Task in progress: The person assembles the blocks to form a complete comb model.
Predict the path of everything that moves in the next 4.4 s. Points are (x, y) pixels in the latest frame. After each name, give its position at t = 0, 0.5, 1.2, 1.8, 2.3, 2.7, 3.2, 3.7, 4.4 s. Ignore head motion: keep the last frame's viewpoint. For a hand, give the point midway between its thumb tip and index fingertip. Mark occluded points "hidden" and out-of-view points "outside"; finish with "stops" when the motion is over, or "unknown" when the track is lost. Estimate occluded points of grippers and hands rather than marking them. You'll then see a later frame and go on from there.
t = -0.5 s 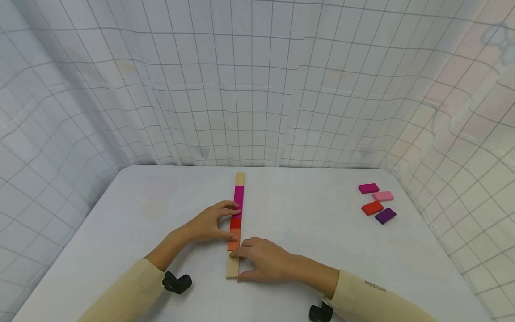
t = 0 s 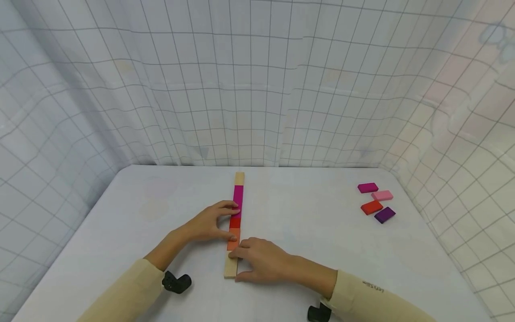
left hand: (231, 223) (231, 223) (228, 183) stops
right hand: (225, 269) (234, 260) (284, 213) (326, 196) (345, 196) (357, 200) (370, 204) (373, 212) (376, 220)

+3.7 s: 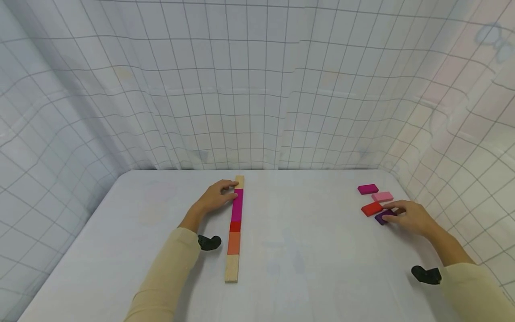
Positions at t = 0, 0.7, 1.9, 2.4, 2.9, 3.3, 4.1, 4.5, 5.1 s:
purple block: (385, 216) (384, 219) (353, 199) (334, 193) (315, 190) (304, 189) (287, 182) (277, 180) (262, 179)
right hand: (374, 213) (377, 221) (346, 201) (328, 195) (309, 192) (298, 190) (281, 183) (272, 181) (256, 180)

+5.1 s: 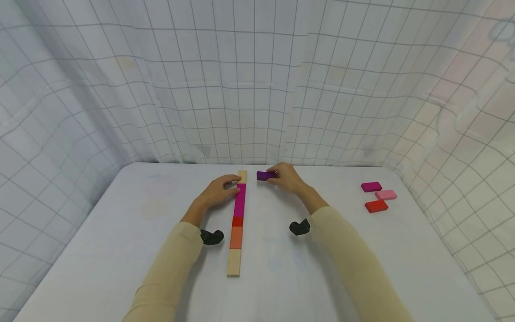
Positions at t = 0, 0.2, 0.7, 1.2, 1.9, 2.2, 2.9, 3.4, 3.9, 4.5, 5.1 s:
purple block: (266, 175) (263, 176) (258, 177) stops
right hand: (259, 176) (256, 176) (252, 176) (249, 175) (248, 174) (249, 173) (254, 170) (263, 169) (274, 171) (295, 176) (321, 183)

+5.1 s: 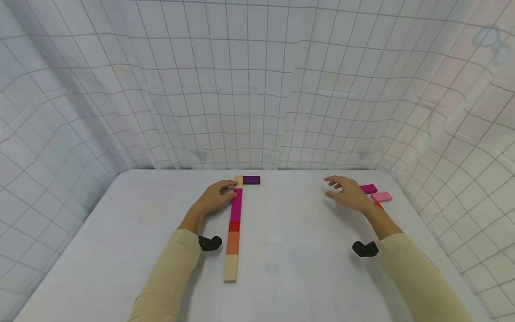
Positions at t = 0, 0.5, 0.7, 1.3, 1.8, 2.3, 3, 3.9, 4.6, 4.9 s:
red block: (377, 205) (377, 205) (377, 205) (372, 207) (371, 207) (359, 198) (333, 191) (314, 191) (293, 189) (284, 189)
right hand: (317, 186) (340, 191) (349, 195) (359, 208) (359, 208) (348, 199) (323, 193) (303, 192) (283, 190) (274, 190)

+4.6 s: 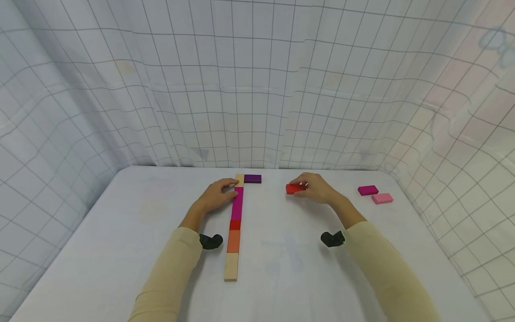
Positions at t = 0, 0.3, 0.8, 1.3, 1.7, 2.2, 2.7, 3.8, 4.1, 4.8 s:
red block: (295, 189) (286, 189) (271, 189) (259, 189) (254, 190) stops
right hand: (284, 189) (276, 190) (261, 190) (249, 190) (244, 189) (242, 189) (243, 190) (272, 185) (285, 183) (321, 183)

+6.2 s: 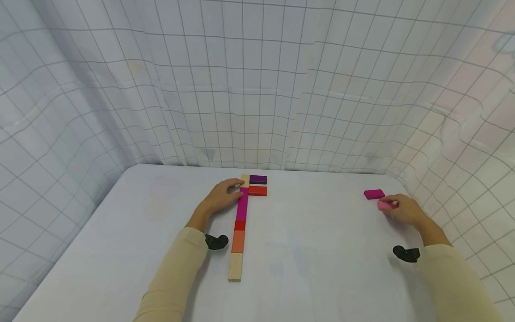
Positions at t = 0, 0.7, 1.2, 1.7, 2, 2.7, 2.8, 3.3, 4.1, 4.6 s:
light pink block: (387, 205) (369, 201) (350, 199) (332, 197) (324, 198) (306, 200) (303, 200) (285, 202) (263, 204) (257, 203)
right hand: (374, 206) (356, 200) (337, 199) (320, 198) (311, 199) (293, 200) (289, 200) (270, 202) (250, 204) (245, 204)

